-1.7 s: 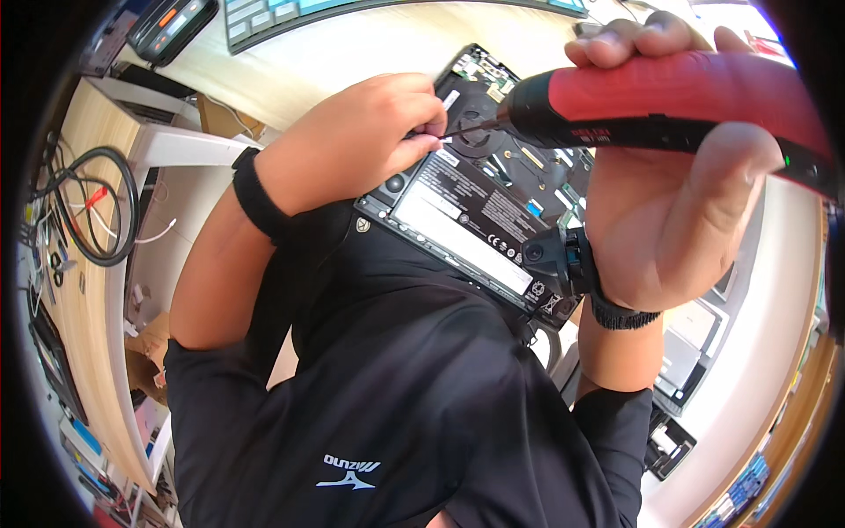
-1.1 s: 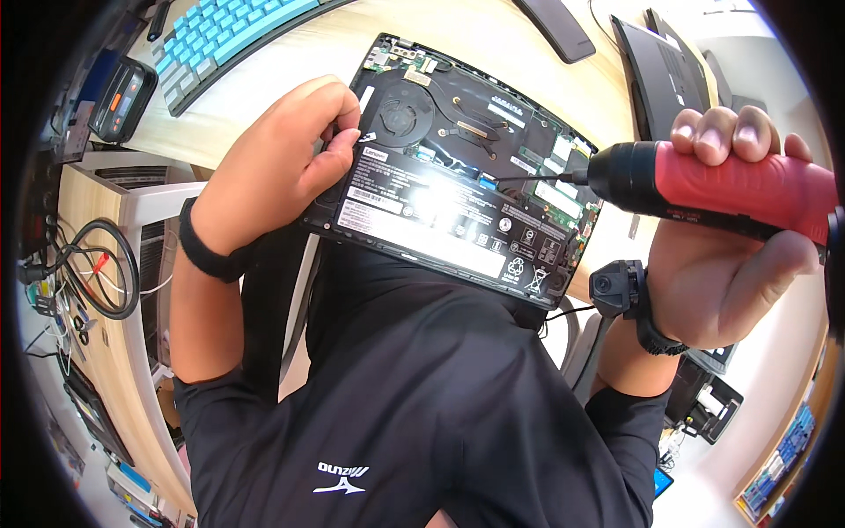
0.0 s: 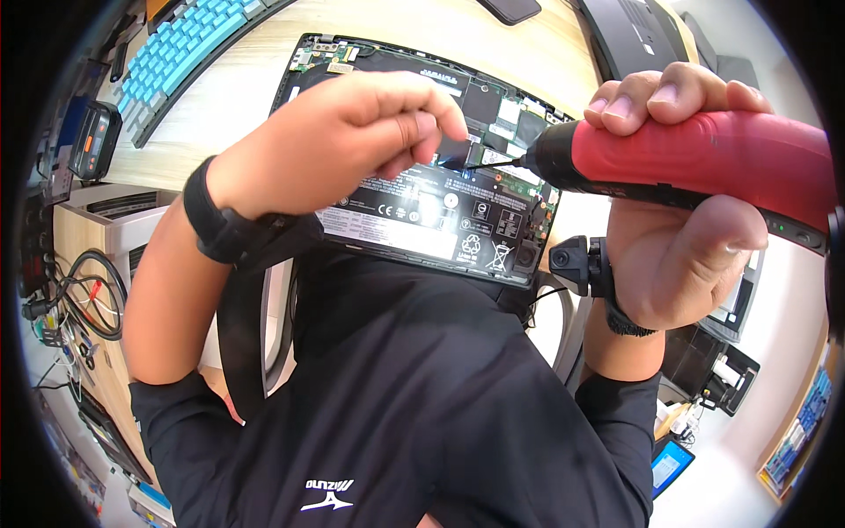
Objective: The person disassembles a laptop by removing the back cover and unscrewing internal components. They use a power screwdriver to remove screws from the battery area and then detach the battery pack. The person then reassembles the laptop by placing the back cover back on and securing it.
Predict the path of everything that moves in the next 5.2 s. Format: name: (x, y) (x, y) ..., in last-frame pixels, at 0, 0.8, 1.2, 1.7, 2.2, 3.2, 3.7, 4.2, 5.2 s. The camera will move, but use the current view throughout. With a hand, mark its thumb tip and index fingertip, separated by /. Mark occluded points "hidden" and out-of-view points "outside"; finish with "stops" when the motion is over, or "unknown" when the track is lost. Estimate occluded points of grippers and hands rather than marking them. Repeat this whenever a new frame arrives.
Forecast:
red and black power screwdriver: (673, 161) (685, 168) (691, 160) (692, 160) (694, 149) hidden hidden (706, 317) (714, 291)
left hand: (431, 130)/(451, 141) (417, 62)/(397, 81) (445, 143)/(448, 135) (456, 165)/(460, 152) (460, 167)/(458, 153) (505, 193)/(497, 212) (508, 151)/(531, 184) (518, 226)/(523, 209) (525, 230)/(524, 214)
right hand: (760, 303)/(738, 79) (742, 273)/(678, 34) (756, 262)/(680, 24) (771, 282)/(705, 37) (793, 289)/(761, 94) unknown

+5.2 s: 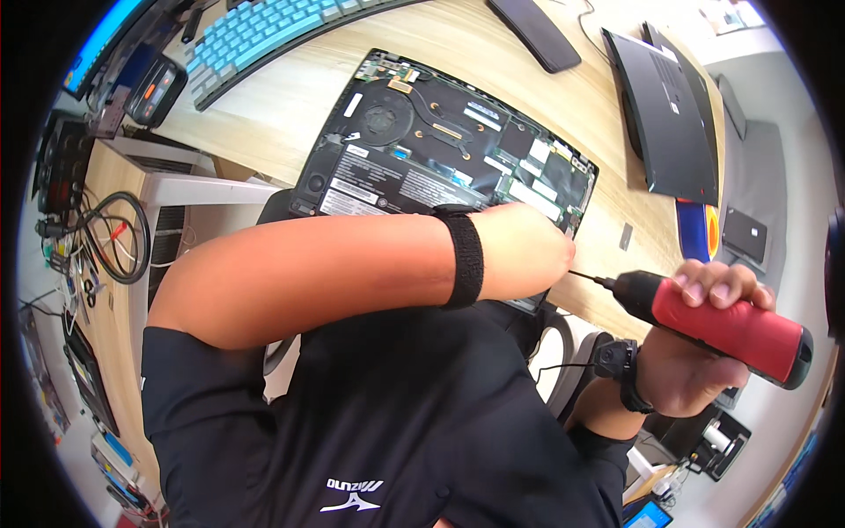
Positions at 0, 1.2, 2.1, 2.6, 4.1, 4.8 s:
red and black power screwdriver: (706, 323) (526, 45) (514, 44) (519, 34) (655, 227) (652, 211)
left hand: (541, 263)/(542, 248) (378, 127)/(389, 131) (387, 155)/(394, 143) (389, 156)/(397, 142) (447, 37)/(432, 37) (447, 48)/(455, 45)
right hand: (738, 414)/(765, 287) (596, 46)/outside (500, 73)/outside (551, 46)/outside (645, 251)/(654, 217) (637, 236)/(652, 206)

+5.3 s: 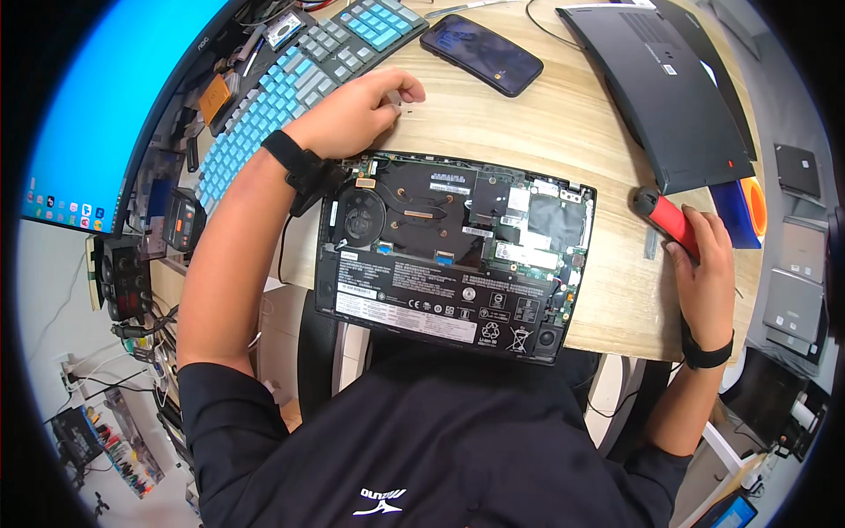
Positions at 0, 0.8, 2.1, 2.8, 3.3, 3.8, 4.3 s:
black smartphone: (482, 54) (482, 54) (603, 13) (542, 31) (523, 49) (523, 67) (562, 69)
left hand: (391, 111)/(414, 103) (387, 91)/(410, 84) (404, 110)/(420, 99) (410, 95)/(428, 73) (438, 64)/(480, 50) (257, 196)/(307, 169) (267, 289)/(294, 276)
right hand: (678, 247)/(689, 210) (686, 268)/(700, 231) (642, 52)/(582, 12) (549, 134)/(534, 9) (527, 142)/(507, 28) (579, 44)/(505, 55) (570, 80)/(554, 57)

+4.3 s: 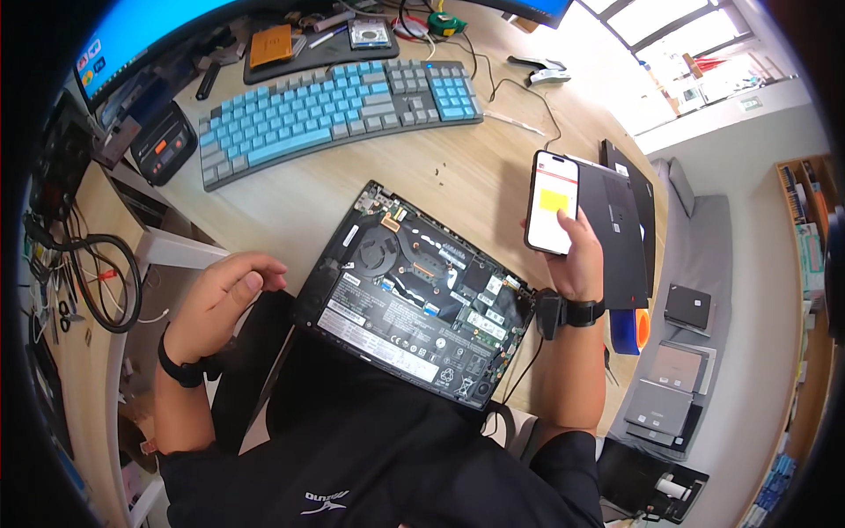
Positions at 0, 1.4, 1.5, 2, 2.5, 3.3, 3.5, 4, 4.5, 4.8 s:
black smartphone: (552, 203) (514, 216) stops
black laptop battery pack: (403, 338) (403, 338) (403, 338) (412, 348) (407, 344) (410, 350) stops
left hand: (260, 276)/(279, 273) (332, 345)/(368, 288) (330, 345)/(364, 286) (328, 340)/(367, 288) (336, 342)/(377, 284) (334, 352)/(369, 290) stops
right hand: (557, 216)/(550, 193) (498, 395)/(519, 359) (484, 403)/(506, 365) (474, 404)/(493, 364) (464, 400)/(485, 350) (452, 412)/(482, 348) (457, 410)/(481, 346) stops

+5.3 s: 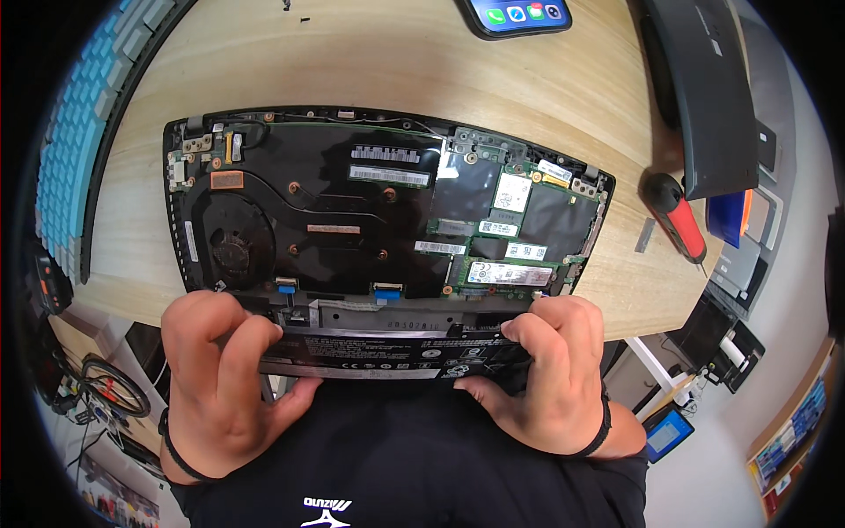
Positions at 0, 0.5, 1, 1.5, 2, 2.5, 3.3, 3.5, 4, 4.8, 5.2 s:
black laptop battery pack: (385, 355) (384, 374) (384, 388) (388, 378) (384, 342) (379, 337) (380, 337) (381, 338) (382, 353) stops
left hand: (287, 381)/(266, 330) (294, 382)/(266, 358) (288, 379)/(277, 388) (294, 377)/(279, 371) (294, 380)/(284, 301) (294, 381)/(281, 295) (299, 379)/(271, 293) (298, 380)/(273, 294) (292, 379)/(267, 326) stops
right hand: (487, 382)/(504, 325) (491, 379)/(514, 359) (497, 389)/(514, 387) (498, 383)/(515, 373) (497, 361)/(510, 304) (484, 369)/(485, 303) (480, 373)/(500, 298) (481, 370)/(503, 294) (493, 370)/(508, 319) (498, 371)/(509, 328) (496, 366)/(510, 321)

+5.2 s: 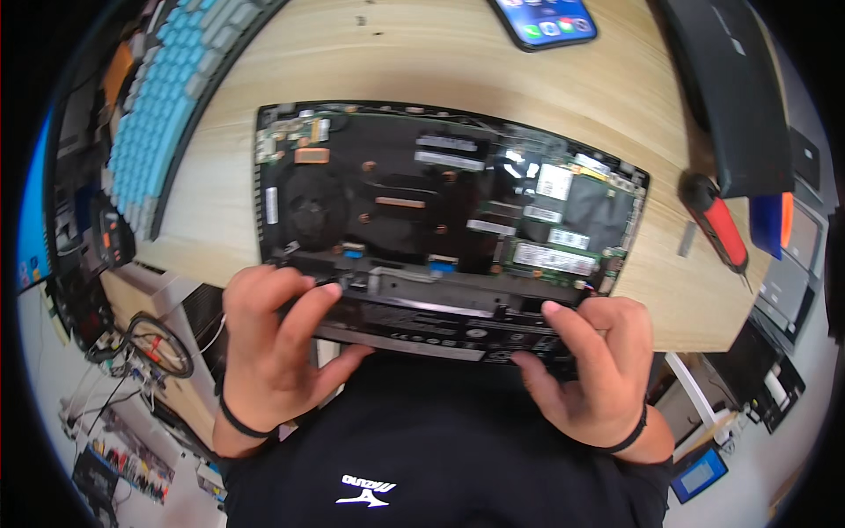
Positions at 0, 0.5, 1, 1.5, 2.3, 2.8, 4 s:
black laptop battery pack: (433, 331) (426, 320) (425, 320) (426, 319) (425, 324) (427, 331) (421, 314)
left hand: (346, 348)/(333, 288) (359, 352)/(328, 316) (355, 352)/(330, 317) (361, 353)/(330, 321) (349, 351)/(323, 324) (344, 351)/(312, 332) (338, 338)/(308, 317)

